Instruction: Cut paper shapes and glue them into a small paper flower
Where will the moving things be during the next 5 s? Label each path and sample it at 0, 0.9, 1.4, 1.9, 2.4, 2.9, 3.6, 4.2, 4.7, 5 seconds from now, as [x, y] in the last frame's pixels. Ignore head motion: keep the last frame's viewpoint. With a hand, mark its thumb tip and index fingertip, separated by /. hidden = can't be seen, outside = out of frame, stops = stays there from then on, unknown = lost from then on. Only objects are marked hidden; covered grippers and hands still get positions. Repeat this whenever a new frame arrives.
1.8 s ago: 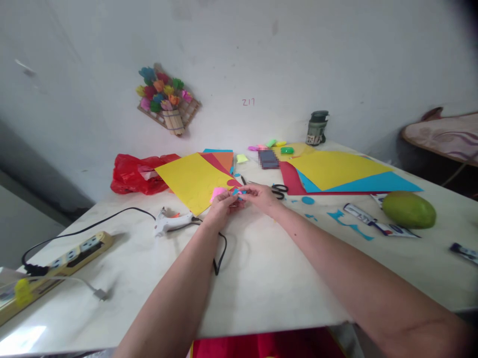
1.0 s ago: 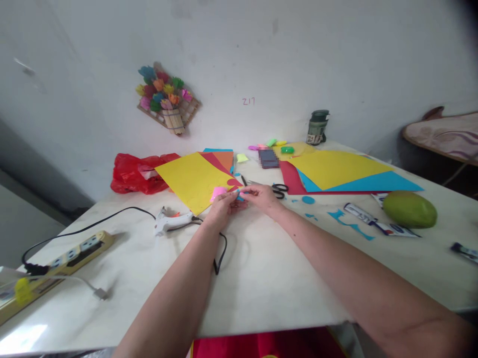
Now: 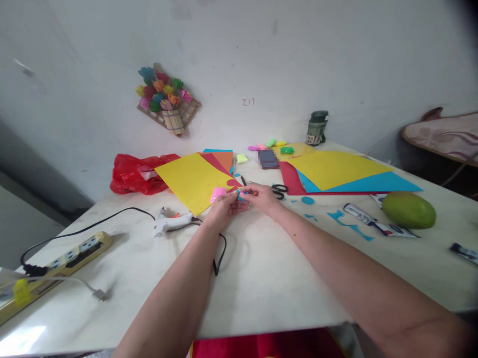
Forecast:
left hand: [238, 193]/[243, 197] [210, 180]/[212, 186] [241, 191]/[241, 196] [232, 187]/[232, 195] [238, 190]/[235, 199] [241, 194]/[238, 203] [238, 194]/[240, 195] stops
right hand: [240, 195]/[239, 192] [248, 195]/[248, 194] [242, 195]/[241, 192] [242, 194]/[242, 191] [248, 186]/[247, 184] [245, 194]/[250, 198] [245, 191]/[245, 196] [248, 193]/[247, 195] [247, 194]/[241, 193] [247, 195]/[241, 195]

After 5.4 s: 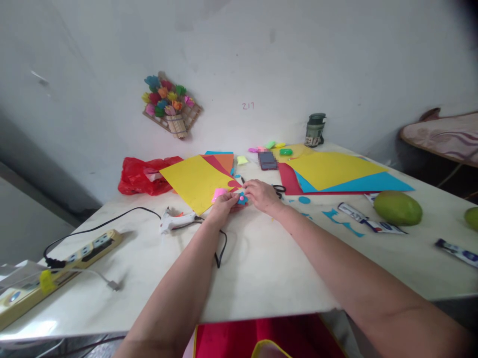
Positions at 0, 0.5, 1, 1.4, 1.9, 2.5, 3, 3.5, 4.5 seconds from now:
right hand: [247, 194]/[244, 196] [253, 183]/[252, 184] [247, 190]/[244, 189] [246, 188]/[246, 191] [241, 197]/[246, 199] [244, 189]/[245, 196] [246, 191]/[247, 194] [248, 184]/[246, 192] [243, 193]/[245, 197]

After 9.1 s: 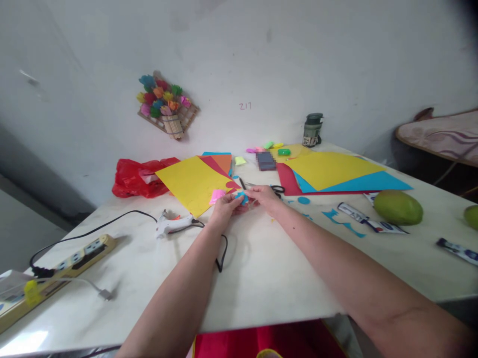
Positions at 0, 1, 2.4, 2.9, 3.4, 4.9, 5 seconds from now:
small blue paper flower with pink center: [242, 198] [242, 197] [256, 181] stops
left hand: [243, 197]/[243, 200] [239, 196]/[243, 200] [246, 198]/[244, 204] [247, 197]/[245, 204] [248, 199]/[246, 205] [260, 201]/[258, 192] [261, 199]/[258, 191]
right hand: [244, 192]/[246, 195] [245, 191]/[248, 195] [265, 176]/[266, 178] [262, 179]/[260, 177] [260, 182]/[258, 180] [269, 186]/[261, 180] [266, 186]/[259, 178]

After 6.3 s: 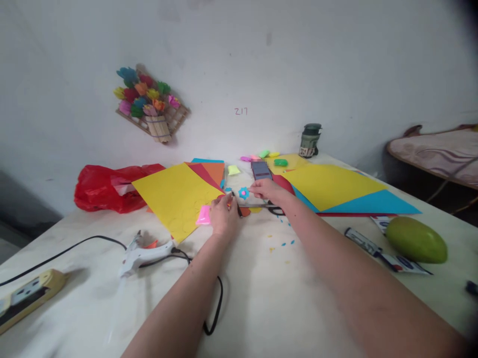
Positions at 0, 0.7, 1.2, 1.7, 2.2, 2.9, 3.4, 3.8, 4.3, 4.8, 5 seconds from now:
small blue paper flower with pink center: [244, 193] [244, 199] [242, 199] [242, 200] [242, 199] [240, 199] [244, 197] [256, 193] [253, 197] hidden hidden
left hand: [236, 198]/[232, 194] [244, 200]/[244, 202] [242, 200]/[244, 200] [243, 199]/[242, 201] [242, 199]/[242, 201] [242, 199]/[241, 200] [241, 196]/[238, 197] [231, 198]/[229, 196] [236, 207]/[237, 203] [212, 201]/[206, 197] [212, 210]/[202, 202]
right hand: [247, 190]/[253, 193] [249, 197]/[253, 198] [248, 192]/[246, 194] [247, 195]/[244, 197] [248, 193]/[246, 195] [247, 186]/[251, 194] [244, 191]/[246, 195] [260, 190]/[258, 194] [254, 196]/[256, 196] [249, 206]/[246, 206] [240, 208]/[240, 209]

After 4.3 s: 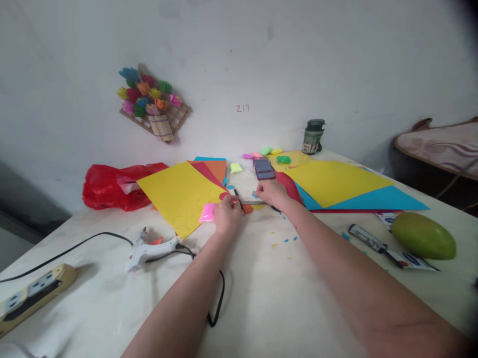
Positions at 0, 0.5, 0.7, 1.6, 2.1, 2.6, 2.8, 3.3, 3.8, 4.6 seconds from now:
bag of pink clay: [208, 212] [208, 212] [208, 212] [231, 193] [233, 195] [230, 197] [233, 197] [239, 198] [232, 199] [231, 204]
left hand: [238, 204]/[239, 200] [214, 198]/[208, 194] [214, 207]/[204, 200] [236, 191]/[227, 183] [234, 192]/[230, 183] [233, 194]/[229, 184] [237, 194]/[229, 181] [241, 195]/[237, 184] [234, 192]/[235, 190] [233, 191]/[228, 193]
right hand: [256, 193]/[258, 193] [251, 203]/[248, 203] [242, 205]/[242, 206] [236, 185]/[233, 185] [239, 190]/[237, 181] [239, 187]/[232, 184] [241, 183]/[236, 185] [241, 185]/[239, 187] [240, 185]/[235, 191] [234, 194]/[231, 199]

